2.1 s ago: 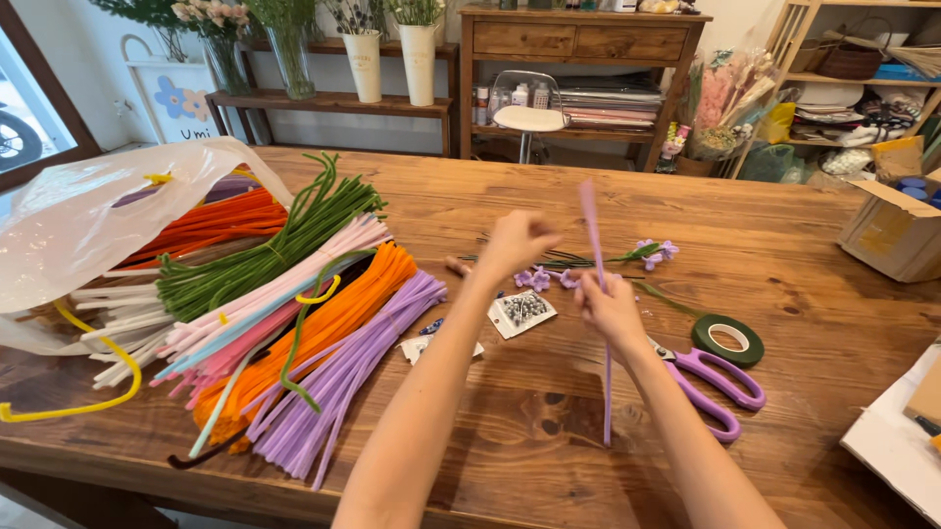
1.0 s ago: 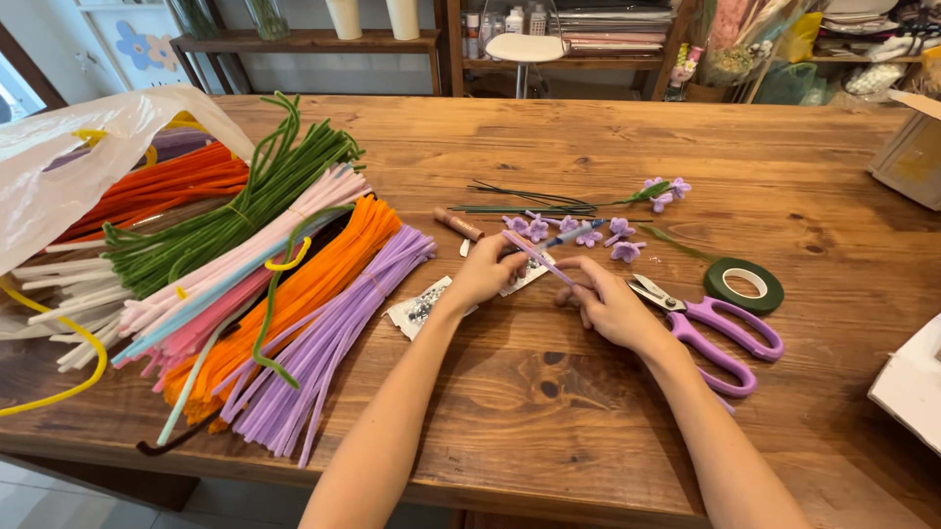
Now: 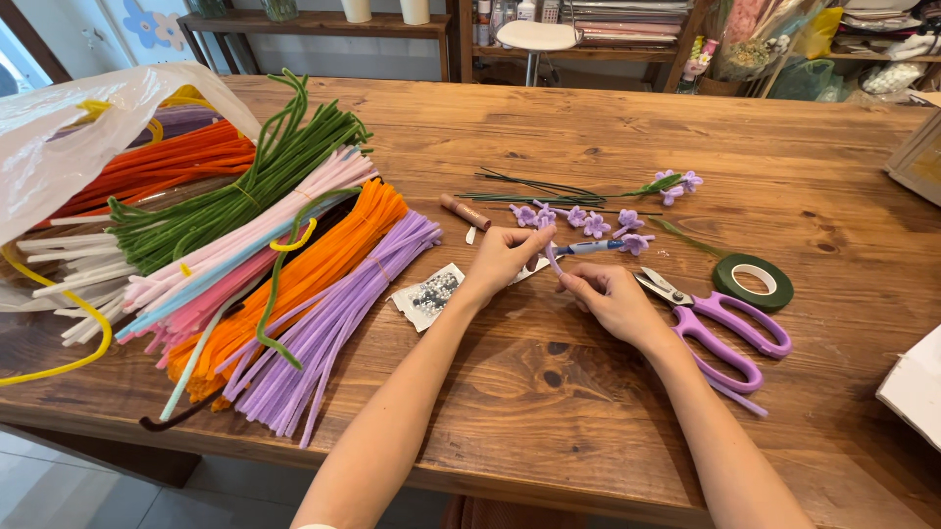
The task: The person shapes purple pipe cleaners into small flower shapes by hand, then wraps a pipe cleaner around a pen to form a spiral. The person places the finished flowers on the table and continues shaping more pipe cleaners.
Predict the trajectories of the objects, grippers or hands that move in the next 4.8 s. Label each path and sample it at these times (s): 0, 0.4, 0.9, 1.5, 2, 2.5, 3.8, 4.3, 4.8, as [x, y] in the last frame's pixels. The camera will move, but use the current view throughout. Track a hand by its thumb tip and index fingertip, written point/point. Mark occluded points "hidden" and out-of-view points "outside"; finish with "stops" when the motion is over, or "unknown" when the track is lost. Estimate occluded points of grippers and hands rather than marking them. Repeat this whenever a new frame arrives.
purple pipe cleaner: [557, 269] [558, 281] [572, 279] [561, 257] [548, 306] [562, 265] [561, 248] [549, 287] [558, 261]
blue and grey pen: [570, 248] [570, 285] [579, 299] [576, 248] [560, 312] [560, 265] [569, 246] [558, 292] [563, 263]
left hand: [559, 227]/[542, 263] [566, 264]/[553, 280] [571, 288]/[562, 288] [556, 237]/[549, 246] [548, 293]/[545, 292] [554, 250]/[549, 252] [552, 232]/[548, 237] [548, 270]/[542, 274] [550, 250]/[544, 249]
right hand: [564, 276]/[558, 292] [564, 293]/[571, 312] [580, 268]/[579, 291] [567, 270]/[552, 277] [563, 295]/[571, 318] [570, 273]/[560, 280] [575, 267]/[562, 268] [573, 278]/[572, 296] [578, 259]/[570, 271]

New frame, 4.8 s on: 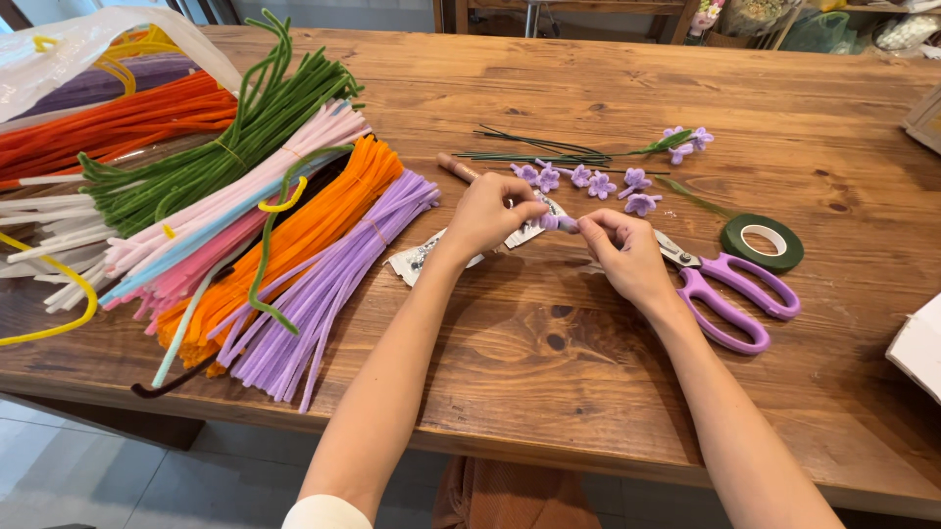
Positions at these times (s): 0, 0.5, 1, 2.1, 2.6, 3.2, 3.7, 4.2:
purple pipe cleaner: [557, 222] [561, 207] [543, 265] [567, 204] [564, 226] [555, 249] [548, 254] [545, 244]
blue and grey pen: [563, 223] [573, 204] [548, 271] [582, 203] [573, 227] [561, 252] [557, 259] [553, 247]
left hand: [550, 211]/[543, 210] [548, 186]/[544, 196] [540, 247]/[538, 247] [548, 184]/[544, 192] [552, 208]/[548, 211] [543, 228]/[539, 230] [539, 237]/[538, 237] [539, 228]/[538, 229]
right hand: [579, 220]/[570, 233] [579, 223]/[568, 241] [559, 258]/[562, 273] [579, 223]/[564, 222] [578, 234]/[566, 242] [571, 253]/[560, 257] [569, 252]/[560, 257] [569, 251]/[560, 244]

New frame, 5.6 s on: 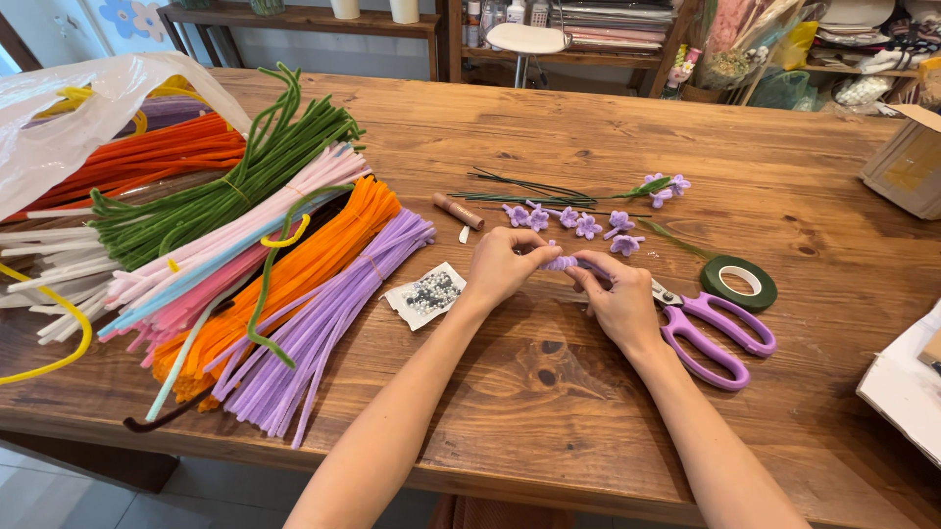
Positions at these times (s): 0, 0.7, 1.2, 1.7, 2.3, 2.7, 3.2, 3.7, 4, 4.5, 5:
purple pipe cleaner: [560, 263] [553, 263] [559, 257] [553, 247] [555, 253] [557, 245] [544, 284] [547, 283] [558, 282] stops
blue and grey pen: [568, 263] [562, 263] [564, 257] [551, 247] [559, 251] [566, 243] [528, 274] [531, 269] [534, 268] [524, 260] [521, 258]
left hand: [556, 250]/[553, 252] [548, 249]/[544, 250] [549, 243]/[545, 244] [542, 237]/[536, 238] [542, 241]/[537, 254] [539, 233]/[538, 243] [538, 290]/[551, 277] [536, 277]/[542, 264] [534, 264]/[537, 262] [523, 251]/[527, 250] [515, 245]/[517, 245]
right hand: [573, 270]/[573, 260] [570, 271]/[569, 258] [581, 256]/[578, 252] [564, 264]/[555, 259] [571, 255]/[562, 250] [577, 257]/[571, 241] [546, 288]/[533, 277] [534, 295]/[532, 264] [543, 288]/[540, 272] [548, 285]/[543, 272] [547, 280]/[543, 275]

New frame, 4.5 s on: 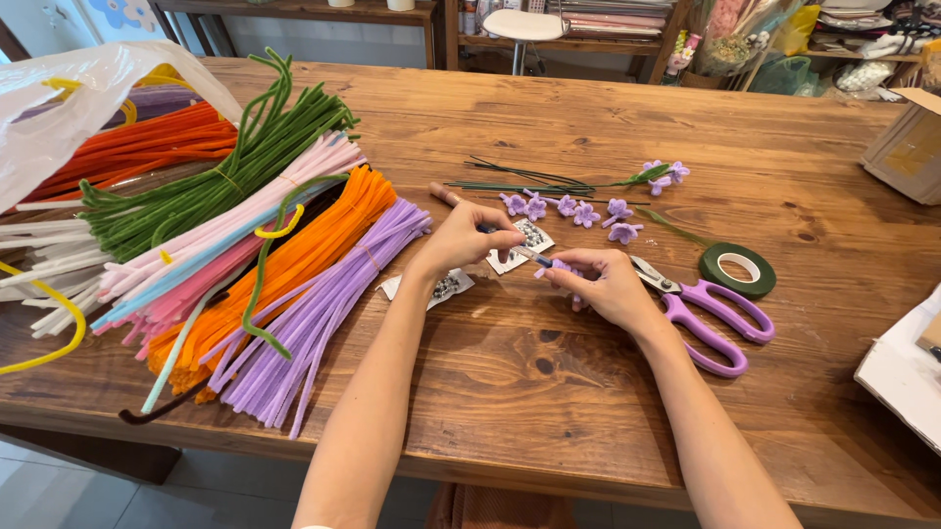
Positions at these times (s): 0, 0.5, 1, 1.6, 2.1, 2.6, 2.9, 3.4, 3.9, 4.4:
purple pipe cleaner: [559, 270] [561, 268] [561, 271] [557, 266] [579, 263] [566, 261] [567, 262] [558, 226] [573, 228] [577, 225]
blue and grey pen: [522, 250] [518, 248] [529, 231] [519, 230] [437, 195] [467, 224] [457, 235] stops
left hand: [521, 241]/[525, 240] [512, 235]/[515, 235] [525, 198]/[528, 218] [508, 186]/[511, 214] [410, 162]/[419, 181] [442, 213]/[436, 206] [567, 270]/[567, 247] [551, 225]/[546, 206] [562, 227]/[562, 218] [565, 228]/[565, 209]
right hand: [546, 275]/[542, 262] [545, 270]/[542, 265] [546, 270]/[543, 259] [544, 265]/[542, 264] [567, 266]/[568, 252] [554, 276]/[558, 254] [557, 281]/[560, 262] [568, 238]/[567, 228] [578, 237]/[580, 224] [584, 234]/[587, 222]

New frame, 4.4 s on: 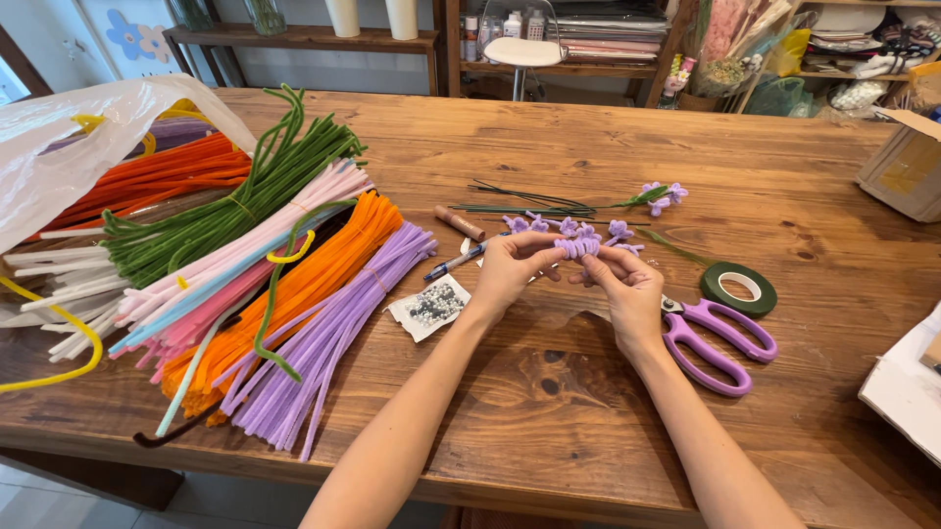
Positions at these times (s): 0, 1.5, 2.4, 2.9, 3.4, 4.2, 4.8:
left hand: [567, 250]/[567, 231] [576, 259]/[565, 251] [565, 258]/[574, 248] [560, 255]/[564, 244] [563, 261]/[569, 248] [582, 271]/[581, 259] [571, 265]/[574, 260]
right hand: [585, 256]/[587, 243] [569, 268]/[569, 248] [584, 256]/[583, 247] [579, 258]/[581, 245] [575, 263]/[576, 248] [595, 255]/[592, 244] [583, 264]/[576, 256]

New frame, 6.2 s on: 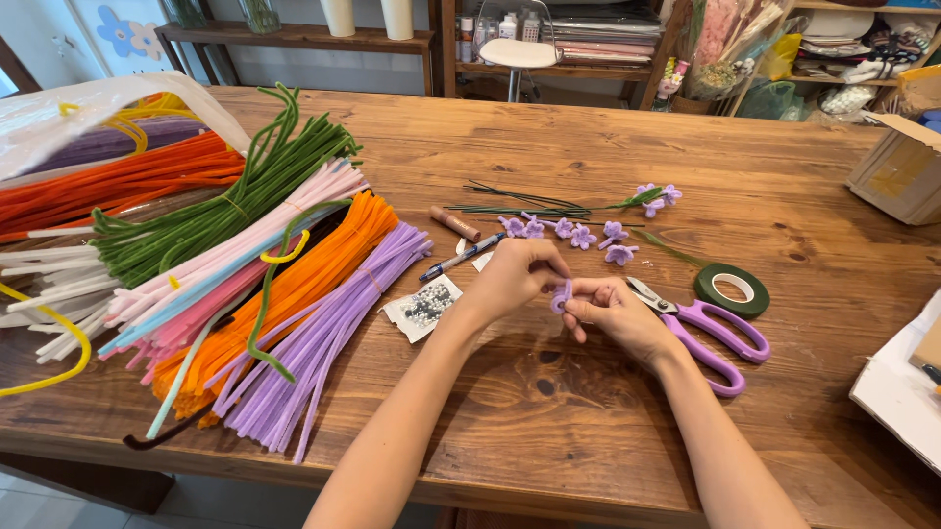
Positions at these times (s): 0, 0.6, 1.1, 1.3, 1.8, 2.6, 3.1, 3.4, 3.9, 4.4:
purple pipe cleaner: [562, 295] [566, 290] [560, 279] [558, 277] [563, 279] [569, 282] [577, 280] [581, 285] [581, 279] [571, 277]
left hand: [561, 278]/[567, 275] [571, 271]/[576, 268] [562, 266]/[561, 260] [559, 267]/[558, 260] [561, 267]/[567, 258] [560, 278]/[570, 264] [568, 277]/[577, 264] [572, 285]/[578, 270] [571, 276]/[578, 259] [567, 276]/[565, 262]
right hand: [563, 306]/[555, 308] [562, 298]/[558, 300] [564, 285]/[559, 279] [564, 285]/[562, 278] [564, 283]/[559, 283] [573, 284]/[568, 276] [580, 285]/[576, 277] [585, 288]/[581, 282] [587, 285]/[586, 279] [576, 285]/[574, 276]

